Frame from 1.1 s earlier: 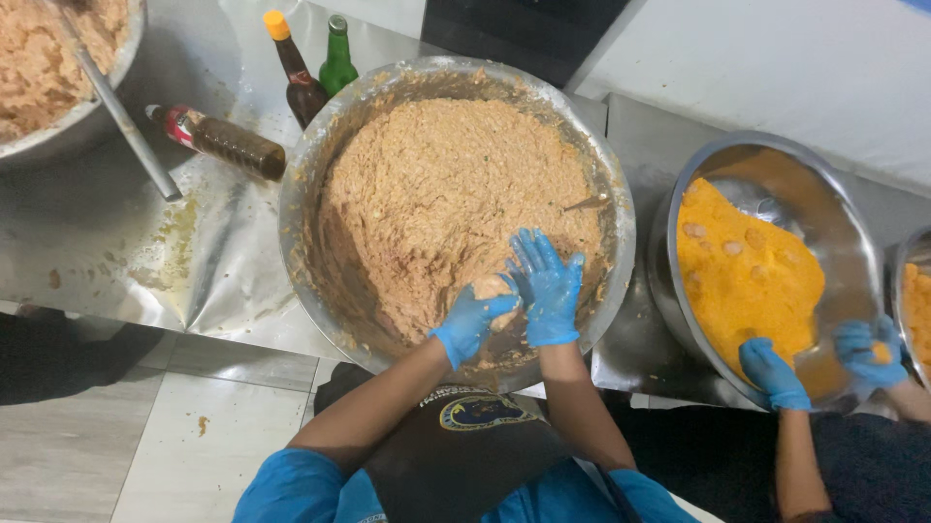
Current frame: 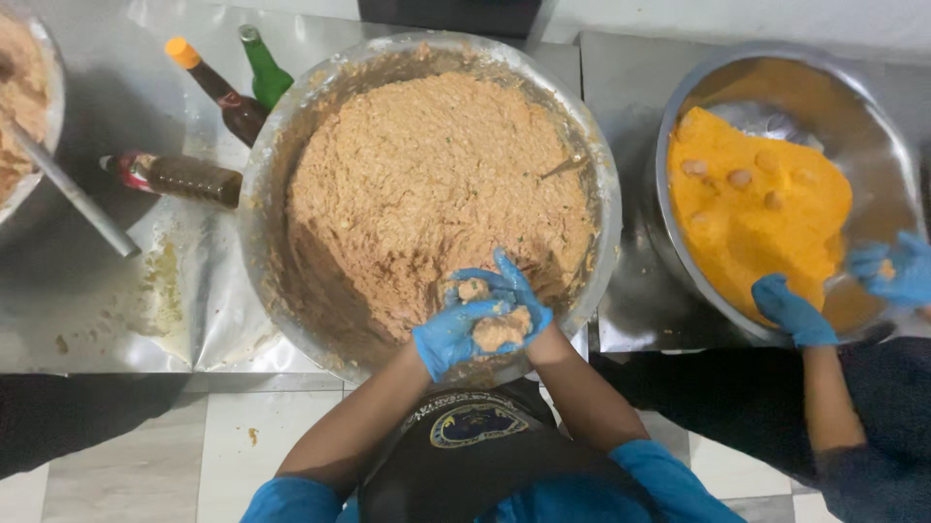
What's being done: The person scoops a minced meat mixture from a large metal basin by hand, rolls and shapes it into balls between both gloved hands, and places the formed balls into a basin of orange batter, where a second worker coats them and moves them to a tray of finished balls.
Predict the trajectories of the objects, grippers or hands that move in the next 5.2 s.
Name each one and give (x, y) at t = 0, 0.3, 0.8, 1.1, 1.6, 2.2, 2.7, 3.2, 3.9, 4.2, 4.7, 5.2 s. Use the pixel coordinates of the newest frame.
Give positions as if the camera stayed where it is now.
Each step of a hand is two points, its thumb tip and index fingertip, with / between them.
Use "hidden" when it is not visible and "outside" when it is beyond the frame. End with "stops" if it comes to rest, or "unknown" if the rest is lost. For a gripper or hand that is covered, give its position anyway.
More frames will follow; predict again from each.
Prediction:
handful of minced meat mixture: (502, 331) (471, 340) (446, 319) (463, 320) (489, 300) (481, 310) (490, 309) (490, 310) (495, 316) (497, 350) (465, 323) (469, 333)
small meatball: (471, 291) (494, 281) (710, 229) (713, 236) (718, 248) (725, 264) (725, 264) (725, 264) (725, 264) (725, 264) (725, 264) hidden
small meatball: hidden hidden hidden hidden hidden hidden hidden hidden hidden (496, 297) (612, 258) hidden
left hand: (501, 307)/(511, 302) (464, 297)/(499, 318) (448, 297)/(462, 283) (464, 303)/(468, 293) (507, 312)/(506, 296) (504, 325)/(502, 304) (517, 328)/(508, 305) (520, 322)/(507, 298) (518, 326)/(511, 322) (516, 300)/(524, 326) (468, 277)/(482, 298) (476, 308)/(483, 299)
right hand: (511, 257)/(458, 268) (502, 255)/(471, 262) (691, 233)/(691, 223) (672, 276)/(674, 257) (700, 250)/(707, 231) (648, 247)/(640, 223) (645, 250)/(633, 226) (628, 247)/(613, 225) (576, 278)/(540, 259) (520, 265)/(477, 288) (613, 256)/(604, 247) (693, 223)/(697, 226)

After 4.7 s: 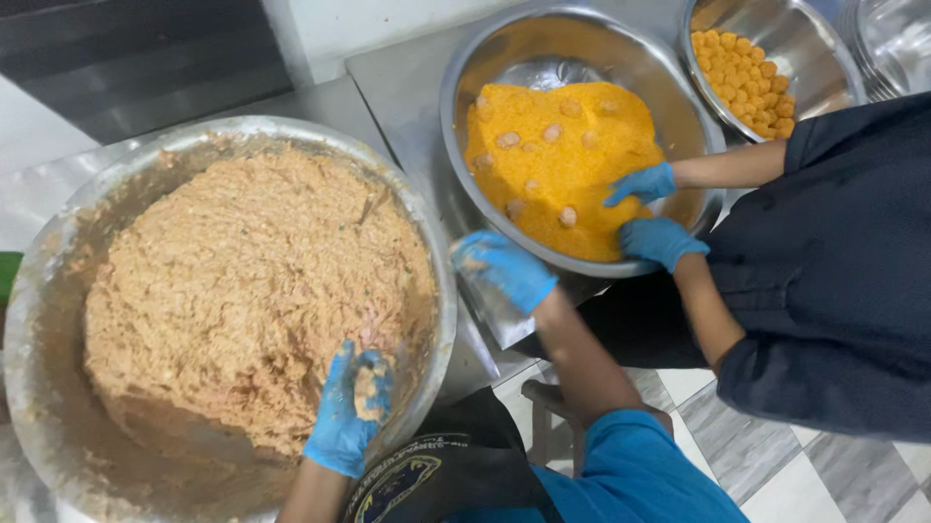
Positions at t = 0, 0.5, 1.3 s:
handful of minced meat mixture: (367, 392) (376, 400) (377, 359)
left hand: (348, 346)/(372, 359) (370, 373)/(376, 358) (398, 364)/(374, 332)
right hand: (469, 260)/(458, 255) (543, 182)/(548, 183) (567, 190)/(562, 170)

